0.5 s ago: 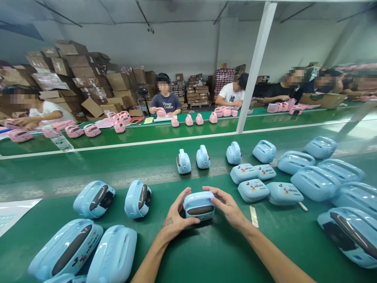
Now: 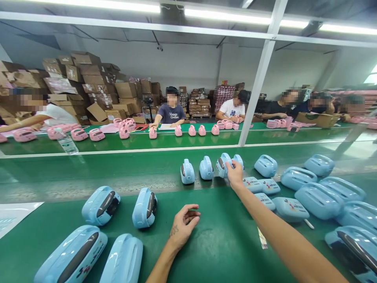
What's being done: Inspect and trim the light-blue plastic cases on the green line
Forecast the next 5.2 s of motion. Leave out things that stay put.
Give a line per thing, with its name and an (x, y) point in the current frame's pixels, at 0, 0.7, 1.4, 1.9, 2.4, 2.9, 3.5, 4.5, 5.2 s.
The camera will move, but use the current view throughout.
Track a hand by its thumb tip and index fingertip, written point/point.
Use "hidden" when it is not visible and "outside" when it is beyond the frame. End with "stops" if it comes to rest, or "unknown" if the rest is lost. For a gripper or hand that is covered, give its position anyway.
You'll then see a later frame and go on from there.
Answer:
light-blue plastic case with handle: (206, 168) (204, 170) (194, 203) (195, 203) (194, 207) (193, 212) (202, 219) (205, 225) (207, 226)
light-blue Mickey-print cover: (290, 208) (290, 208) (290, 208) (291, 201) (285, 191) (205, 210) (210, 219) (204, 225) (220, 226)
left hand: (201, 219)/(199, 210) (201, 220)/(199, 210) (201, 210)/(191, 196) (202, 213)/(192, 197) (198, 213)/(191, 198) (198, 216)/(195, 206) (198, 215)/(197, 201) (190, 223)/(201, 203) (211, 226)/(202, 202)
right hand: (222, 163)/(223, 160) (203, 165)/(202, 163) (269, 202)/(258, 185) (301, 215)/(287, 196) (285, 202)/(269, 189) (201, 225)/(200, 199) (207, 245)/(204, 205) (215, 251)/(213, 204) (210, 261)/(209, 212)

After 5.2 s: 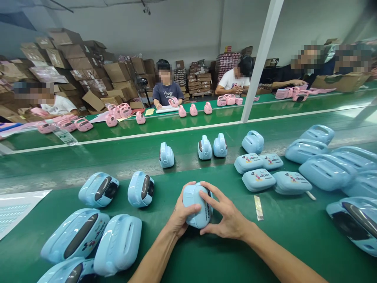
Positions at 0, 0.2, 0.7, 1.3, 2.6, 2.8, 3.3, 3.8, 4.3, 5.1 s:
light-blue plastic case with handle: (196, 205) (195, 205) (196, 204) (197, 199) (199, 197) (196, 199) (182, 188) (163, 156) (159, 157) (159, 157)
light-blue plastic case with handle: (220, 145) (220, 145) (220, 145) (220, 145) (220, 145) (220, 145) (220, 145) (220, 145) (197, 151) (184, 194)
light-blue Mickey-print cover: (207, 206) (207, 205) (207, 206) (206, 200) (199, 209) (199, 211) (187, 194) hidden hidden hidden
left hand: (200, 205)/(194, 183) (202, 203)/(195, 184) (204, 202)/(194, 185) (197, 195)/(189, 184) (198, 215)/(194, 183) (196, 217)/(194, 184) (164, 187)/(168, 183) (169, 188)/(169, 188) (173, 188)/(174, 189) (188, 198)/(182, 179)
right hand: (201, 235)/(199, 192) (201, 233)/(198, 192) (202, 236)/(200, 191) (200, 233)/(200, 180) (204, 211)/(201, 186) (204, 211)/(202, 189) (191, 192)/(198, 178) (166, 162)/(174, 155) (203, 146)/(204, 140) (213, 174)/(208, 167)

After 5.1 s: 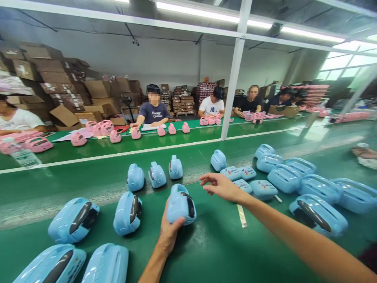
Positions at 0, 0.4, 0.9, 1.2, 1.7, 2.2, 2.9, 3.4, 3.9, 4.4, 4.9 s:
light-blue plastic case with handle: (181, 206) (174, 204) (174, 203) (174, 203) (174, 202) (175, 206) (181, 212) (188, 216) (180, 217) (190, 221) (189, 221)
light-blue Mickey-print cover: (263, 189) (263, 189) (261, 185) (260, 184) (259, 184) (234, 193) (190, 209) (188, 217) (175, 218) (199, 218) (200, 217)
left hand: (181, 215)/(174, 197) (173, 205)/(170, 193) (175, 204)/(170, 191) (175, 205)/(169, 191) (174, 205)/(170, 192) (174, 206)/(167, 196) (177, 210)/(177, 196) (178, 211)/(185, 205) (162, 211)/(182, 201) (189, 214)/(187, 200) (196, 214)/(185, 201)
right hand: (203, 188)/(198, 182) (259, 192)/(245, 178) (266, 194)/(251, 181) (266, 190)/(248, 176) (268, 195)/(246, 180) (237, 191)/(225, 177) (184, 221)/(182, 194) (187, 244)/(185, 202) (195, 237)/(197, 193) (193, 256)/(191, 203) (196, 246)/(193, 202)

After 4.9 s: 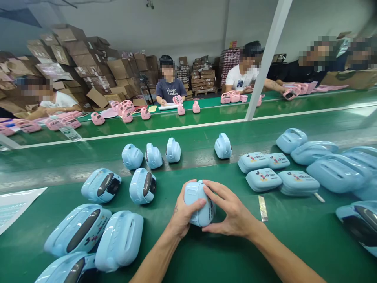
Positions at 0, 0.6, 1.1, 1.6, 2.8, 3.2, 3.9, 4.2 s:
light-blue plastic case with handle: (198, 203) (198, 204) (200, 194) (204, 198) (178, 154) (172, 154) stops
light-blue plastic case with handle: (223, 146) (223, 146) (223, 146) (223, 146) (223, 146) (201, 152) (204, 197) (196, 191)
light-blue Mickey-print cover: (210, 204) (209, 205) (200, 197) (202, 207) hidden hidden hidden hidden
left hand: (205, 199)/(196, 183) (205, 198)/(196, 182) (193, 195)/(186, 179) (204, 213)/(198, 182) (180, 186)/(176, 180) (183, 190)/(180, 181) (204, 205)/(198, 180) (203, 198)/(191, 175)
right hand: (203, 228)/(203, 187) (199, 237)/(202, 187) (212, 195)/(206, 176) (207, 209)/(206, 182) (188, 147)/(190, 144) (207, 144)/(208, 136) (225, 166)/(219, 158) (257, 163)/(242, 149)

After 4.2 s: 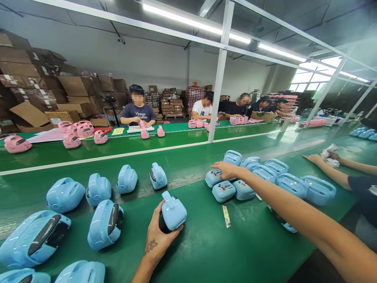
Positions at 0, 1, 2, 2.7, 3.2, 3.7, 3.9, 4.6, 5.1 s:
light-blue plastic case with handle: (173, 212) (171, 211) (161, 210) (168, 218) (170, 219) (172, 225) (174, 226) (175, 229) (177, 228)
light-blue Mickey-print cover: (224, 189) (221, 190) (187, 188) (180, 210) (180, 214) (182, 219) (181, 220) (171, 226) (185, 223)
light-blue Mickey-print cover: hidden hidden (187, 200) (191, 193) stops
left hand: (179, 222)/(167, 200) (178, 221)/(163, 201) (163, 215)/(154, 201) (175, 223)/(163, 202) (174, 221)/(164, 202) (177, 224)/(168, 204) (177, 225)/(170, 205) (159, 228)/(175, 210) (172, 221)/(172, 205)
right hand: (221, 180)/(209, 170) (233, 199)/(221, 187) (192, 200)/(188, 182) (178, 226)/(181, 202) (180, 238)/(180, 204) (177, 254)/(180, 205) (177, 259)/(179, 206) (183, 254)/(186, 198) (180, 267)/(177, 214)

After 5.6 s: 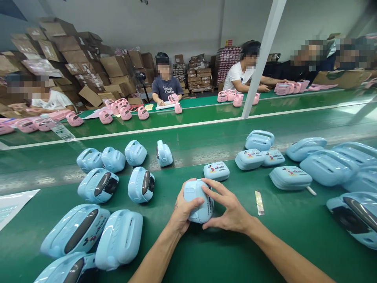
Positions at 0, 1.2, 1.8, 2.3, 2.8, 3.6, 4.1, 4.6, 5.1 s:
light-blue plastic case with handle: (197, 201) (195, 194) (200, 194) (201, 193) (195, 166) (190, 148) stops
light-blue plastic case with handle: (260, 140) (260, 140) (260, 140) (260, 140) (260, 140) (240, 142) (220, 148) (185, 188) (177, 184)
light-blue Mickey-print cover: (208, 202) (197, 197) (201, 206) (201, 205) (193, 175) hidden hidden hidden hidden
left hand: (204, 197)/(195, 181) (193, 193)/(186, 178) (201, 214)/(197, 182) (202, 210)/(197, 184) (166, 179)/(171, 175) (181, 185)/(180, 181) (193, 192)/(184, 178) (198, 196)/(177, 172) (190, 187)/(173, 172)
right hand: (203, 230)/(201, 187) (207, 206)/(208, 172) (208, 212)/(204, 183) (206, 207)/(203, 183) (203, 153)/(200, 158) (235, 133)/(238, 129) (225, 141)/(217, 133) (206, 174)/(202, 160) (216, 178)/(211, 161)

